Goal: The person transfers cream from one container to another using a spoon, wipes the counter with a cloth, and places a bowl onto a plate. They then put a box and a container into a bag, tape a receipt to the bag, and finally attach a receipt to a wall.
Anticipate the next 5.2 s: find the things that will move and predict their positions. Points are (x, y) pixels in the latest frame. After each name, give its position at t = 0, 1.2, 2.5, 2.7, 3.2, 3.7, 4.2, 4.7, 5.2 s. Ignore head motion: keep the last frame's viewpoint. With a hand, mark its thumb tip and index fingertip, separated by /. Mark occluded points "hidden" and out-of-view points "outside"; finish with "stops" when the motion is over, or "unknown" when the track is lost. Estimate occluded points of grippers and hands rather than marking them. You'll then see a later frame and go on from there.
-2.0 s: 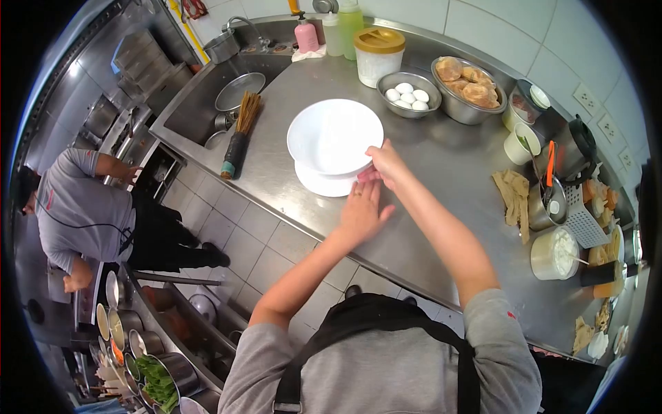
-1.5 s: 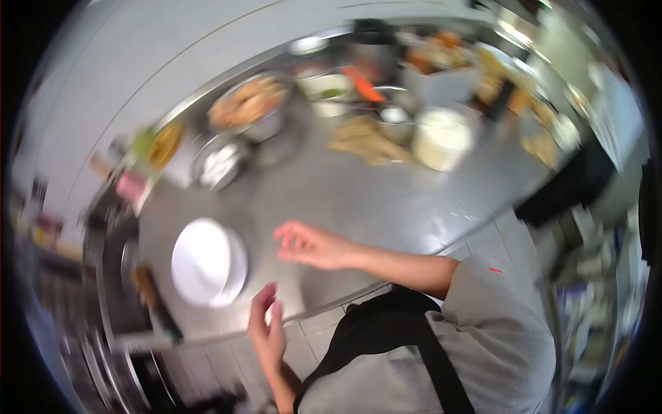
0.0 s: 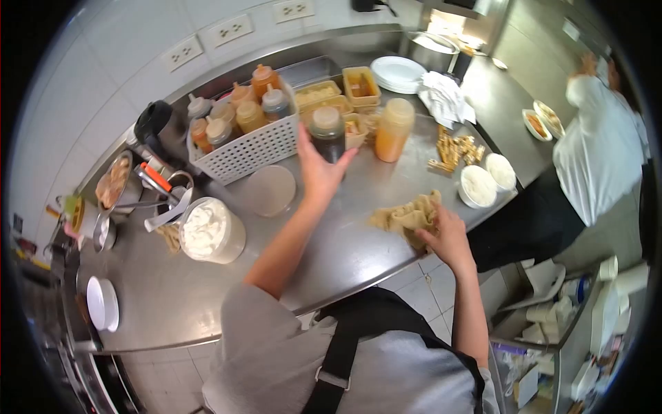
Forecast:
dark sauce squeeze bottle: (328, 136) (209, 165) (218, 180) stops
orange sauce squeeze bottle: (393, 130) (307, 152) (283, 150) stops
square bowl of orange chicken: hidden hidden (288, 264) (288, 264) (295, 251) (433, 197) (528, 145) (520, 144) (520, 144)
square bowl of orange chicken: hidden hidden (250, 337) (250, 337) (250, 337) (247, 302) (420, 171) (500, 93) (496, 104)
left hand: (352, 149)/(302, 123) (232, 155)/(191, 170) (404, 272)/(397, 267) (400, 283)/(394, 277) (311, 348)/(303, 343) (240, 324)/(246, 319) (372, 219)/(370, 218) (488, 97)/(487, 102) (489, 106)/(481, 109)
right hand: (421, 228)/(433, 200) (297, 161)/(313, 120) (412, 223)/(406, 208) (403, 234)/(394, 214) (321, 239)/(318, 228) (460, 195)/(447, 181) (537, 156)/(537, 156) (537, 176)/(536, 174) (538, 190)/(532, 186)

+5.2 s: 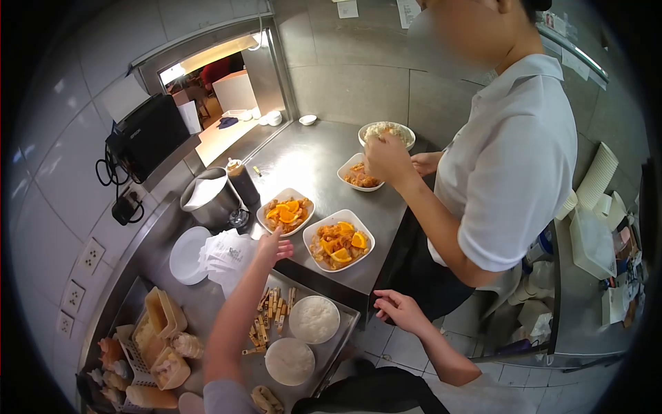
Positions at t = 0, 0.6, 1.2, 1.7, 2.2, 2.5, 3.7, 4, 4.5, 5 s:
left hand: (278, 226)/(278, 230) outside/(372, 401) (369, 411)/(378, 409) outside outside outside outside outside outside outside
right hand: (380, 299)/(376, 291) (382, 369)/(379, 359) outside outside outside outside outside outside outside outside

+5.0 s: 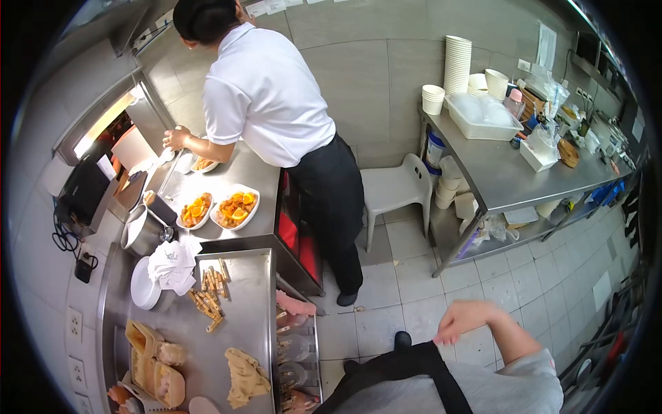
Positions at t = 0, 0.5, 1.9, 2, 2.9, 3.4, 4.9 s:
red tote bag: (290, 230) (290, 230) (287, 223) (286, 224) (402, 224) (457, 232) (436, 262)
left hand: (308, 398)/(301, 394) (380, 333)/(373, 318) (310, 246)/(305, 244) (300, 243)/(294, 243) (376, 219)/(369, 221) (437, 250)/(425, 237) (398, 264)/(394, 261)
right hand: (437, 336)/(446, 340) (440, 340)/(443, 343) (484, 294)/(483, 298) (469, 284)/(468, 288) (407, 226)/(406, 236) (437, 216)/(428, 227) (439, 218)/(425, 210)

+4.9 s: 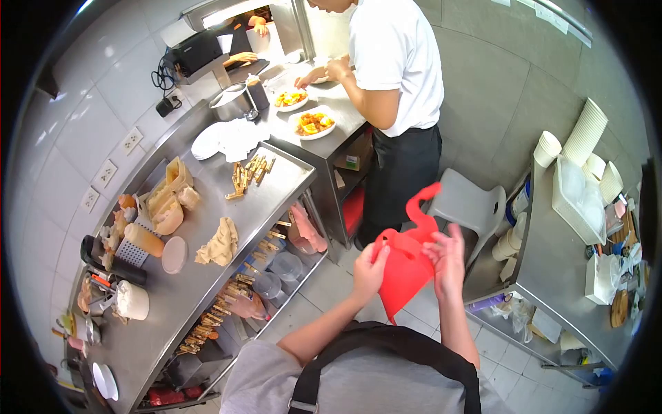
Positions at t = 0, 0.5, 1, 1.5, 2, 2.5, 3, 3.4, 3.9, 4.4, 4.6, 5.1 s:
red tote bag: (405, 264) (399, 270) (394, 258) (379, 273) (398, 285) (392, 283) (398, 266) (479, 286) (556, 291) (561, 263) stops
round container in clear plastic bag: (611, 274) (611, 274) (611, 274) (611, 274) (611, 274) (611, 274) (611, 274) (611, 274) (611, 274) (611, 271) (614, 275) (610, 318)
left hand: (386, 247)/(388, 242) (388, 248)/(389, 246) (364, 253)/(368, 248) (363, 249)/(367, 246) (354, 275)/(350, 258) (342, 251)/(351, 246) (354, 232)/(357, 234) (430, 239)/(444, 225) (552, 261)/(561, 242) (543, 243)/(543, 220) (544, 245)/(545, 222) (545, 248)/(544, 230)
right hand: (451, 238)/(448, 223) (409, 247)/(410, 232) (428, 247)/(419, 243) (411, 273)/(441, 247) (432, 280)/(426, 270) (439, 309)/(428, 298) (431, 318)/(439, 311) (527, 328)/(537, 313) (558, 279)/(562, 269) (618, 271)/(622, 273) (627, 270)/(625, 272) (616, 316)/(615, 323)

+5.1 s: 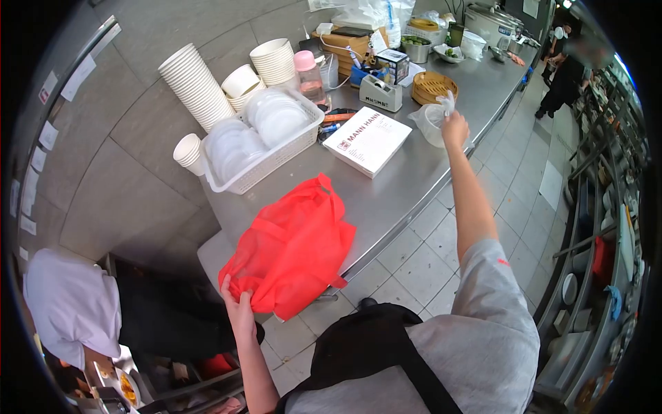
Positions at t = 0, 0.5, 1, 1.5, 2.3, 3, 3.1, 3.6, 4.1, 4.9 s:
red tote bag: (291, 249) (284, 229) (285, 218) (282, 214) (296, 240) (289, 224) (285, 225) (285, 235) (282, 252) (276, 232)
white Mann Hann takeout box: (367, 141) (366, 140) (413, 176) (353, 167) (294, 235) (295, 218) (295, 218) (295, 218) hidden hidden
round container in clear plastic bag: (437, 123) (441, 124) (441, 124) (441, 124) (441, 124) (441, 124) (441, 124) (412, 117) (258, 251) hidden
left hand: (248, 288)/(231, 271) (244, 274)/(211, 258) (253, 253)/(214, 231) (280, 263)/(242, 242) (265, 270)/(238, 250) (235, 246)/(216, 227) (228, 256)/(215, 240) (232, 263)/(213, 235) (220, 298)/(206, 261) (184, 281)/(185, 270)
right hand: (439, 114)/(448, 114) (389, 131)/(404, 126) (443, 186)/(435, 182) (420, 169)/(404, 160) (329, 203)/(336, 190) (330, 160)/(313, 131) (373, 129)/(372, 99) (418, 83)/(420, 86) (253, 208)/(261, 209) (311, 289)/(298, 281)

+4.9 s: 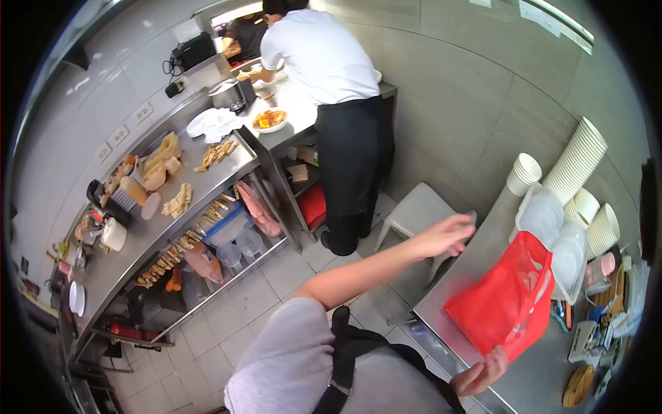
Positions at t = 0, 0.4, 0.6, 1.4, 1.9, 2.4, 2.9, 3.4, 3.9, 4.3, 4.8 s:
white paper receipt: hidden hidden hidden hidden hidden (272, 69) (359, 134) (438, 130) (504, 28) (495, 20) (499, 26)
white paper receipt: hidden hidden hidden hidden (189, 31) (252, 27) (325, 123) (325, 114) (419, 122) stops
printed order slip: hidden hidden hidden (529, 12) (529, 12) (529, 12) (529, 12) (529, 12) (529, 12) (520, 8) (508, 4)
left hand: (470, 228)/(469, 218) (271, 165)/(278, 161) (202, 135)/(210, 133) (188, 48)/(179, 46) (183, 36)/(177, 34) (259, 66)/(256, 51) (342, 115)/(348, 106) (333, 109)/(342, 113) (412, 116)/(418, 119) (407, 115)/(412, 117) (406, 116)/(412, 119)
right hand: (485, 358)/(495, 349) (375, 279)/(377, 279) (346, 314)/(351, 311) (349, 222)/(353, 227) (324, 261)/(326, 269) (300, 135)/(319, 125) (366, 140)/(369, 141) (444, 135)/(447, 140) (515, 24)/(520, 25) (500, 12)/(503, 12) (504, 19)/(508, 19)

